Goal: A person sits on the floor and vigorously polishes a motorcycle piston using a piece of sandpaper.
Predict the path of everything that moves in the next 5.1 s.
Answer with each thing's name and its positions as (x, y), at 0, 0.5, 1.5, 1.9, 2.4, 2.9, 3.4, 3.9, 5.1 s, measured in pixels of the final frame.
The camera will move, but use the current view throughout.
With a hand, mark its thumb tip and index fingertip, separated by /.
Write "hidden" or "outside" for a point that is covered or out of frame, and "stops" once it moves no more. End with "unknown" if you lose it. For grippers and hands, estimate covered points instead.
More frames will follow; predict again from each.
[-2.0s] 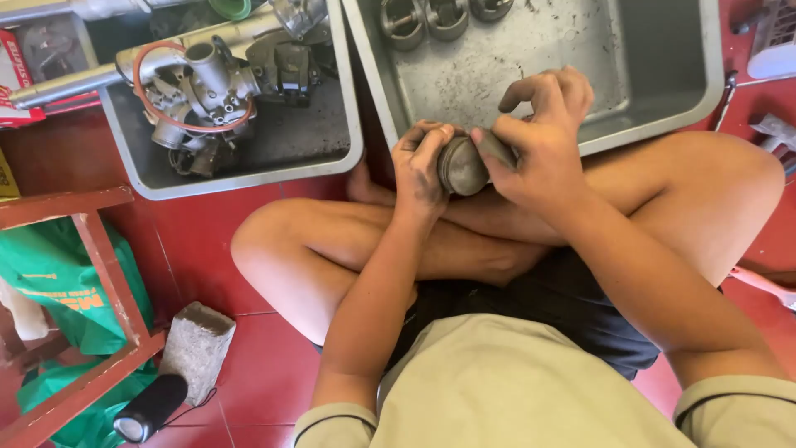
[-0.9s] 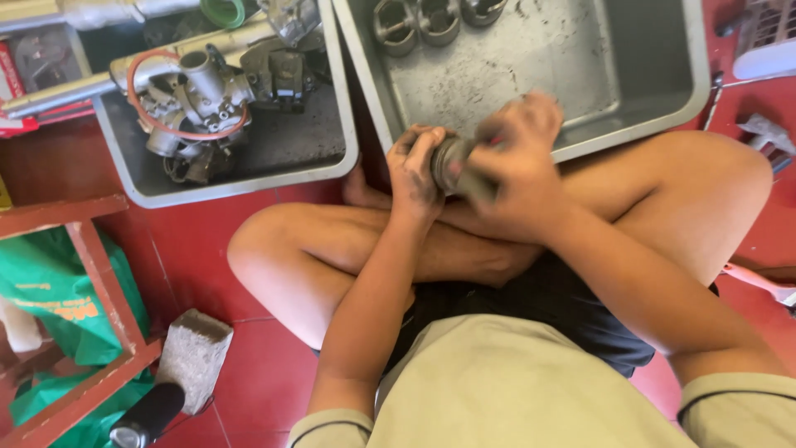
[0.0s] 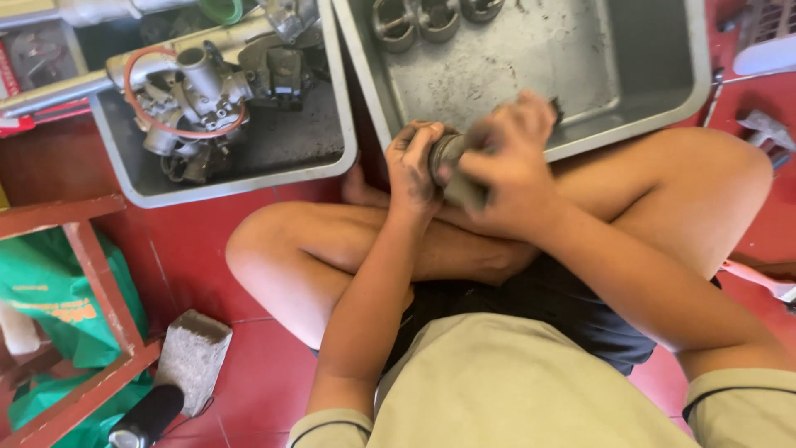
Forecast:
folded dark sandpaper: (465, 188) (467, 185) (471, 176) (490, 148) (481, 152) (478, 153) (487, 133) (490, 126) (492, 149)
right hand: (442, 175)/(476, 178) (447, 167)/(473, 179) (454, 157)/(475, 168) (473, 130)/(490, 144) (464, 134)/(484, 146) (464, 134)/(484, 149) (463, 123)/(485, 134) (468, 117)/(484, 130) (472, 132)/(489, 147)

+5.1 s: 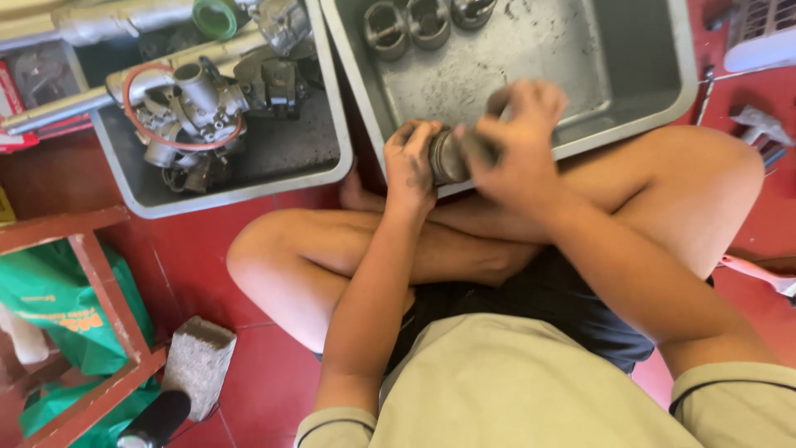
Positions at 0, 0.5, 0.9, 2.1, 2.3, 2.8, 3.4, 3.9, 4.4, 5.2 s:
folded dark sandpaper: (479, 148) (467, 163) (474, 157) (488, 137) (474, 166) (466, 183) (481, 158) (484, 161) (477, 180) (488, 159)
left hand: (429, 125)/(436, 130) (443, 122)/(454, 129) (450, 120)/(459, 126) (459, 120)/(471, 128) (455, 118)/(467, 124) (451, 119)/(462, 128) (452, 114)/(462, 121) (450, 118)/(460, 121) (445, 117)/(455, 122) (411, 125)/(426, 122)
right hand: (459, 132)/(477, 146) (449, 149)/(462, 153) (455, 142)/(474, 151) (465, 123)/(494, 136) (450, 154)/(469, 153) (441, 170)/(463, 164) (452, 143)/(484, 153) (456, 149)/(482, 157) (451, 162)/(480, 169) (451, 144)/(481, 151)

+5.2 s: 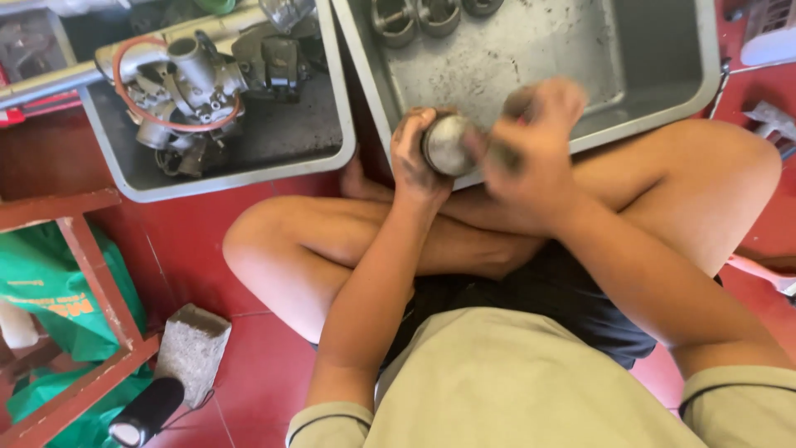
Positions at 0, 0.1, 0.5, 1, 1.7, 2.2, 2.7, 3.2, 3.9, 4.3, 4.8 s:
metal motorcycle piston: (446, 144) (448, 141) (448, 148) (440, 161) (458, 166) (436, 159) (434, 152) (440, 156) (441, 164) (446, 162) (455, 164)
folded dark sandpaper: (502, 154) (503, 139) (492, 159) (505, 127) (493, 93) (458, 153) (451, 153) (466, 160) (455, 177) (472, 177) (490, 159)
left hand: (422, 116)/(438, 113) (420, 113)/(436, 110) (425, 116)/(437, 112) (425, 118)/(465, 95) (440, 129)/(465, 92) (426, 121)/(437, 119) (420, 118)/(430, 120) (427, 119)/(432, 132) (435, 124)/(435, 139) (441, 121)/(446, 134) (451, 127)/(464, 141)
right hand: (465, 137)/(495, 145) (469, 119)/(496, 133) (457, 137)/(489, 152) (510, 105)/(496, 71) (501, 97)/(504, 65) (445, 179)/(457, 118) (434, 179)/(443, 130) (469, 183)/(457, 158) (448, 199)/(434, 174) (459, 184)/(442, 151) (473, 166)/(453, 133)

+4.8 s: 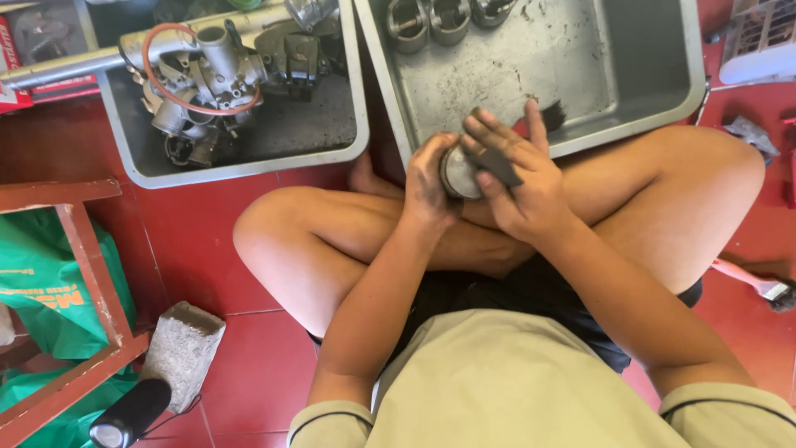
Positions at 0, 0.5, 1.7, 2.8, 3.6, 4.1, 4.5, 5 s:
metal motorcycle piston: (459, 171) (451, 165) (445, 161) (464, 143) (456, 153) (459, 149) (455, 153) (454, 162)
folded dark sandpaper: (496, 165) (496, 181) (495, 183) (492, 155) (467, 205) (472, 218) (503, 181) (484, 188)
left hand: (456, 134)/(469, 148) (444, 131)/(452, 142) (422, 135)/(438, 141) (443, 121)/(470, 125) (429, 121)/(477, 122) (435, 115)/(475, 116) (421, 114)/(460, 110) (425, 117)/(465, 119)
right hand: (479, 172)/(460, 139) (479, 190)/(460, 157) (479, 194)/(459, 164) (476, 174)/(466, 134) (472, 228)/(452, 193) (464, 237)/(442, 203) (485, 198)/(468, 156) (469, 189)/(461, 159)

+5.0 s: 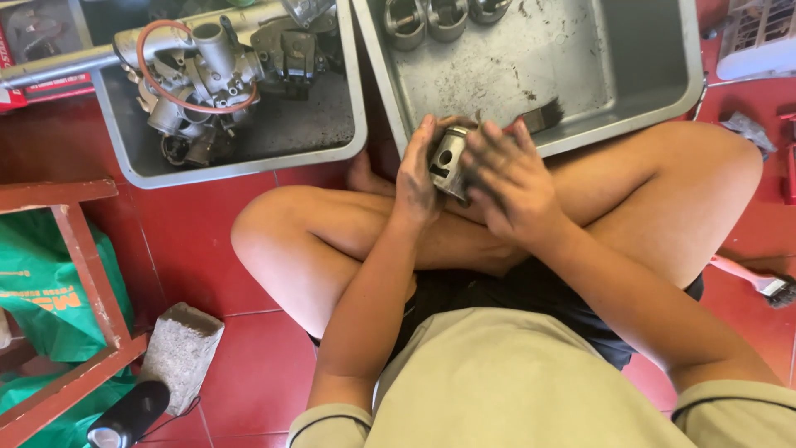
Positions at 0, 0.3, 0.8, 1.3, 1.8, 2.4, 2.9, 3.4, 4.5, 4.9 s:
metal motorcycle piston: (453, 161) (450, 151) (453, 148) (448, 147) (451, 150) (449, 149) (454, 143) (455, 150) (463, 159) (464, 156)
folded dark sandpaper: (483, 187) (480, 161) (464, 198) (478, 178) (476, 186) (487, 156) (476, 179) (484, 156) (504, 149) (478, 184)
right hand: (468, 187)/(460, 157) (458, 208)/(445, 179) (459, 209)/(442, 187) (471, 194)/(466, 170) (476, 202)/(465, 176) (482, 182)/(464, 143) (467, 198)/(455, 172) (467, 176)/(480, 159) (490, 130)/(510, 138) (465, 162)/(493, 176)

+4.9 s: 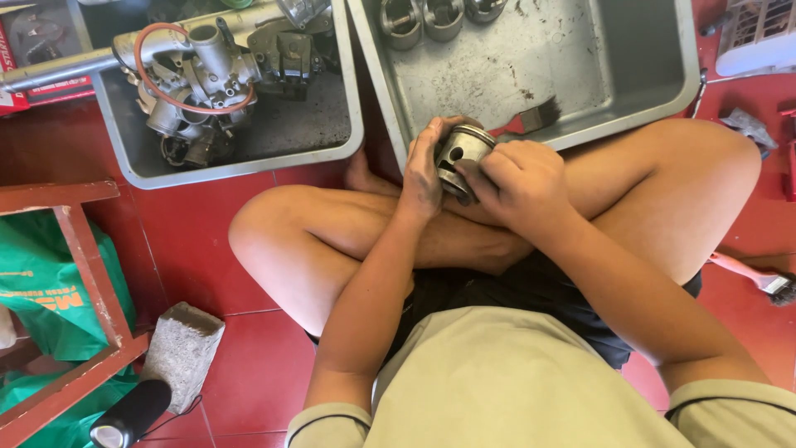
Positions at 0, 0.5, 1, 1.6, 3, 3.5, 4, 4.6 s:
metal motorcycle piston: (463, 157) (466, 159) (466, 148) (465, 163) (469, 169) (478, 166) (481, 160) (460, 147)
folded dark sandpaper: (478, 184) (470, 194) (477, 188) (497, 164) (500, 166) (505, 148) (520, 142) (516, 142)
left hand: (437, 119)/(473, 118) (441, 125)/(477, 122) (440, 121)/(472, 114) (438, 132)/(471, 128) (433, 136)/(479, 132) (446, 146)/(478, 127) (465, 138)/(483, 117) (413, 118)/(462, 91)
right hand: (464, 163)/(492, 177) (462, 176)/(491, 188) (457, 177)/(487, 185) (481, 149)/(512, 159) (480, 151)/(511, 159) (488, 133)/(524, 153) (507, 123)/(519, 134) (493, 124)/(511, 155)

